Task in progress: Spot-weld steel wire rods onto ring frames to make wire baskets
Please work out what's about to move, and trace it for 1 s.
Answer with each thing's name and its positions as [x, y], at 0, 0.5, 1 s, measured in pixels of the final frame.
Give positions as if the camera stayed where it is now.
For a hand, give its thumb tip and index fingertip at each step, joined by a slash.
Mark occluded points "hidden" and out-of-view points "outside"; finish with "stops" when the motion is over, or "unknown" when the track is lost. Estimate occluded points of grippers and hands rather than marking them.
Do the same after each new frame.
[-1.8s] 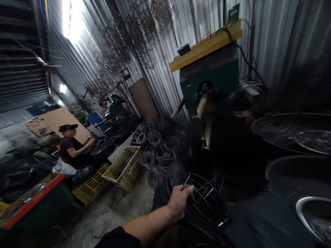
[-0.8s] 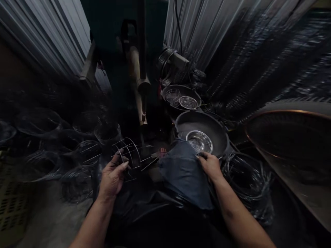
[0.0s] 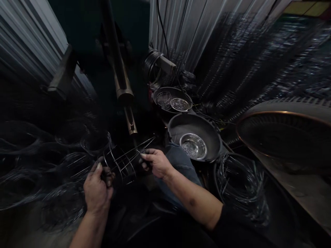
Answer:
round wire basket frame: [122, 163] [121, 155] [117, 146]
left hand: [104, 164]/[103, 158] [110, 157]/[107, 153] [108, 145]/[106, 144]
right hand: [141, 154]/[143, 155] [138, 144]/[141, 146] [133, 131]/[138, 133]

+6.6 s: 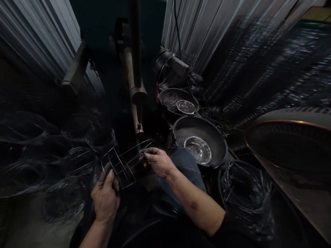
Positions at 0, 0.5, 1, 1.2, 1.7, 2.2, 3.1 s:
round wire basket frame: [120, 169] [135, 180] [137, 165] [137, 158] [133, 148] [126, 146] [121, 145]
left hand: [115, 169]/[111, 162] [129, 172]/[125, 159] [138, 160]/[136, 151] [138, 154]/[135, 146] [134, 147]/[135, 139] [133, 134]/[134, 132] [132, 128]/[131, 127]
right hand: [144, 153]/[145, 151] [135, 164]/[137, 161] [153, 156]/[154, 155] [147, 149]/[148, 149] [141, 141]/[142, 142] [138, 128]/[141, 130] [132, 148]/[134, 148]

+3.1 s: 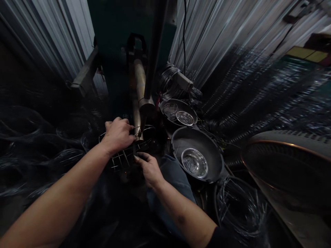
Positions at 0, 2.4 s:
round wire basket frame: [122, 152] [41, 217]
left hand: [134, 136]/[133, 134] [42, 233]/[39, 227]
right hand: [133, 156]/[134, 155] [147, 205]/[145, 204]

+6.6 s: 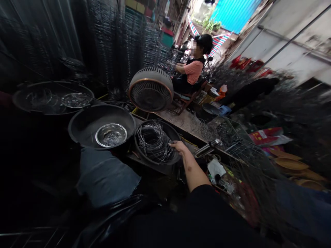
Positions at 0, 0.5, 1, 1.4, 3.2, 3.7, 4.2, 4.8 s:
bent steel wire rods: [164, 146] [161, 137] [107, 143] [41, 129] outside outside outside outside
right hand: [166, 144]/[169, 145] [160, 133]/[167, 133] [99, 137]/[108, 132] [36, 125]/[52, 116] outside outside outside/[1, 129] outside

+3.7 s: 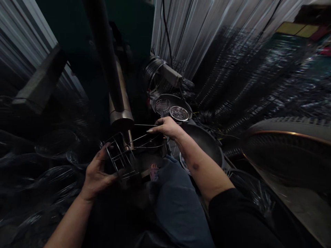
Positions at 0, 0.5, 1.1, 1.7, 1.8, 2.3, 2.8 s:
right hand: [147, 132]/[155, 130] [161, 123]/[165, 126] [143, 139]/[150, 140] [143, 137]/[150, 136] [143, 136]/[150, 136] [144, 134]/[150, 134] [144, 133]/[150, 133]

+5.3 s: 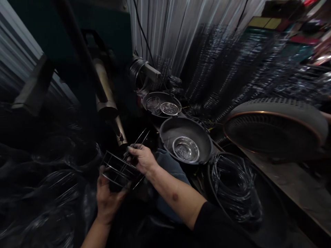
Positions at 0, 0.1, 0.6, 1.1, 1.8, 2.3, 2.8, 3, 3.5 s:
round wire basket frame: [120, 171] [123, 169] [120, 159] [117, 154] [117, 150] [117, 154] [115, 152] [114, 150] [113, 147]
bent steel wire rods: [142, 139] [143, 138] [140, 134] [137, 129] [136, 127] [134, 129] [131, 127] [130, 124] [130, 122]
left hand: [128, 182]/[113, 166] [129, 179]/[111, 164] [127, 171]/[111, 155] [124, 165]/[108, 148] [123, 160]/[108, 144] [125, 163]/[109, 148] [123, 162]/[109, 151] [123, 159]/[107, 147] [122, 155]/[108, 146]
right hand: [127, 146]/[131, 147] [131, 141]/[136, 144] [129, 137]/[133, 138] [123, 131]/[128, 133] [123, 127]/[128, 130] [132, 127]/[136, 131] [128, 127]/[133, 129] [126, 125]/[131, 127] [125, 123]/[129, 124]

